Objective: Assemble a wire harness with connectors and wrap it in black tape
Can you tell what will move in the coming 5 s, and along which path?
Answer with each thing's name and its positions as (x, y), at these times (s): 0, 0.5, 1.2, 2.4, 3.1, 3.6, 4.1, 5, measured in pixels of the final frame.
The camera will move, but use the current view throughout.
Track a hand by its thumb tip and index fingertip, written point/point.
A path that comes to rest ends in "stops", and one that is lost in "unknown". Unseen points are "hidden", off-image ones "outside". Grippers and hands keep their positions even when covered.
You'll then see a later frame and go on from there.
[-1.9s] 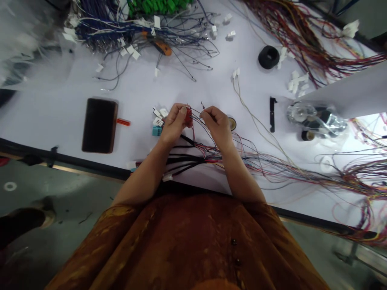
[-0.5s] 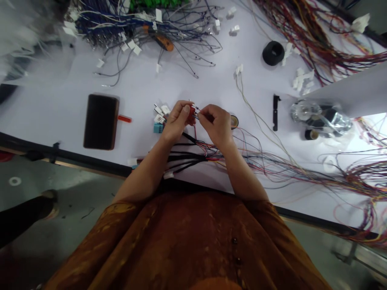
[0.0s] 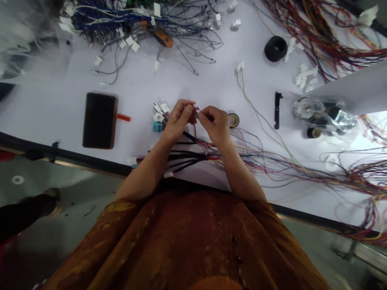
multicolored wire harness with connectors: (212, 153) (212, 153) (213, 156) (213, 154) (209, 156) (217, 151) (230, 151) (225, 150)
small black tape roll: (233, 120) (233, 120) (233, 120) (233, 120) (233, 120) (233, 120) (233, 120) (225, 124)
left hand: (192, 107)/(195, 106) (193, 105)/(194, 107) (185, 100)/(190, 104) (191, 103)/(192, 105) (172, 89)/(182, 100) (173, 113)/(165, 110) (165, 121)/(153, 116) (167, 123)/(154, 117)
right hand: (199, 114)/(199, 121) (202, 112)/(204, 119) (197, 118)/(198, 123) (197, 112)/(199, 119) (192, 120)/(188, 125) (190, 131)/(186, 132) (203, 140)/(197, 138) (234, 119)/(235, 118)

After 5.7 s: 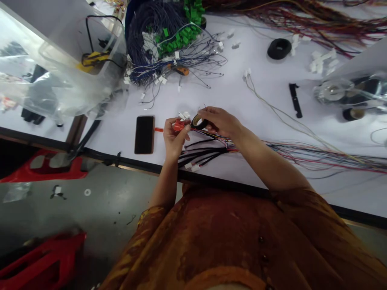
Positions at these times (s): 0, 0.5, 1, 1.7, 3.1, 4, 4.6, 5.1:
multicolored wire harness with connectors: (230, 146) (233, 145) (232, 144) (234, 145) (246, 143) (255, 145) (246, 147) (239, 141)
small black tape roll: (199, 121) (196, 126) (196, 127) (218, 128) (223, 136) (235, 130) (233, 133) (226, 149)
left hand: (190, 125)/(180, 122) (191, 123)/(180, 122) (190, 120)/(179, 118) (201, 120)/(203, 124) (219, 126)/(219, 130) (230, 140)/(228, 141) (226, 132)/(225, 134) (218, 133)/(215, 134)
right hand: (197, 110)/(201, 116) (195, 135)/(196, 133) (204, 141)/(202, 138) (218, 136)/(214, 127) (227, 143)/(225, 136) (232, 128)/(233, 122) (226, 136)/(224, 132) (220, 149)/(218, 154)

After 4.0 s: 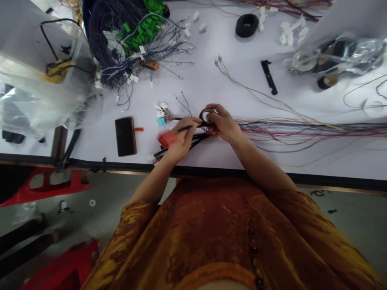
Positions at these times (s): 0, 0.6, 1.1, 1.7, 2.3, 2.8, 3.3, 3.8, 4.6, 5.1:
multicolored wire harness with connectors: (225, 127) (222, 131) (216, 127) (221, 136) (224, 140) (216, 136) (212, 136) stops
small black tape roll: (207, 116) (206, 120) (201, 136) (236, 114) stops
pair of yellowish wires with white connectors: (248, 89) (248, 89) (248, 89) (248, 89) (248, 94) (225, 104) (222, 109) stops
left hand: (199, 126)/(200, 128) (200, 120)/(200, 122) (193, 122)/(192, 124) (184, 134)/(181, 147) (215, 61)/(222, 57) (188, 103)/(189, 99) (183, 104)/(185, 106) (187, 106)/(189, 109) (193, 110)/(193, 114) (190, 108)/(190, 112)
right hand: (205, 115)/(206, 109) (202, 124)/(200, 120) (197, 138)/(196, 143) (185, 114)/(188, 110) (186, 117)/(183, 117) (190, 110)/(191, 111) (193, 106)/(193, 110) (194, 108)/(194, 112) (196, 113)/(197, 118) (198, 110)/(199, 112)

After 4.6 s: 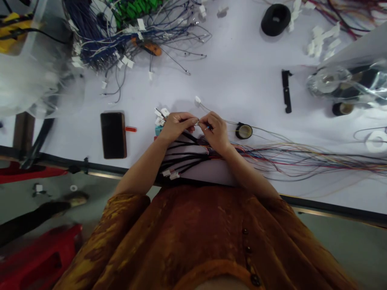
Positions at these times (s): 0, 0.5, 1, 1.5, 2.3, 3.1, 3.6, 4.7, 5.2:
pair of yellowish wires with white connectors: (230, 124) (231, 123) (235, 120) (230, 123) (231, 124) (230, 120) (210, 132) (210, 138) (207, 138)
left hand: (198, 120)/(197, 123) (195, 116)/(194, 120) (200, 102)/(199, 100) (188, 116)/(192, 115) (192, 119)/(195, 117) (194, 118)/(191, 115) (165, 115)/(169, 117) (183, 128)/(183, 135) (177, 127)/(177, 133)
right hand: (201, 123)/(201, 128) (205, 120)/(204, 122) (206, 116)/(204, 119) (204, 118)/(203, 121) (200, 117)/(201, 123) (204, 109)/(204, 113) (173, 121)/(175, 127) (181, 132)/(182, 136) (186, 135)/(185, 138)

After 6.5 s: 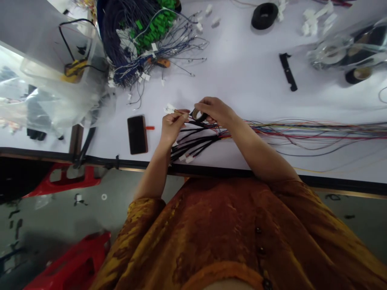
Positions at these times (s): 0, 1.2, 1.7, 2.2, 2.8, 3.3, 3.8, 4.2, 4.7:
multicolored wire harness with connectors: (225, 132) (231, 130) (230, 136) (230, 137) (230, 136) (235, 133) (232, 144) (244, 118) (232, 136)
small black tape roll: (200, 114) (208, 121) (203, 134) (213, 115) (216, 126) (213, 131) (220, 126) (237, 101) (218, 135)
pair of yellowish wires with white connectors: (207, 120) (217, 121) (214, 128) (202, 123) (204, 123) (212, 126) (205, 130) (204, 105) (203, 132)
left hand: (188, 114)/(188, 121) (204, 122)/(203, 124) (204, 124)/(202, 127) (191, 116)/(191, 123) (203, 115)/(199, 120) (209, 120)/(209, 123) (201, 128)/(202, 131) (203, 109)/(208, 110) (204, 132)/(202, 135)
right hand: (193, 103)/(199, 107) (201, 113)/(203, 115) (204, 129)/(200, 127) (210, 112)/(210, 110) (217, 129)/(214, 118) (214, 130)/(211, 123) (218, 126)/(217, 124) (241, 107)/(235, 91) (218, 136)/(217, 126)

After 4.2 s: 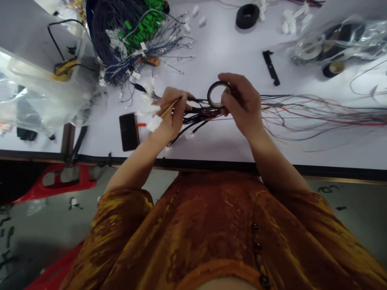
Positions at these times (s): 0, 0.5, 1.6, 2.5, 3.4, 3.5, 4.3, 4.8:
multicolored wire harness with connectors: (225, 110) (219, 130) (220, 126) (216, 123) (217, 134) (217, 135) (218, 136) (219, 143)
small black tape roll: (219, 94) (207, 129) (206, 125) hidden (231, 91) stops
pair of yellowish wires with white connectors: (187, 98) (192, 127) (191, 122) (187, 118) (198, 114) (197, 115) (197, 119) (197, 125)
left hand: (186, 102)/(192, 103) (193, 126)/(192, 130) (192, 123)/(194, 125) (196, 118)/(197, 124) (193, 134)/(195, 131) (191, 139)/(197, 135) (198, 130)/(198, 131) (198, 128)/(199, 126)
right hand: (221, 99)/(216, 85) (206, 130)/(205, 121) (204, 126)/(207, 127) unknown

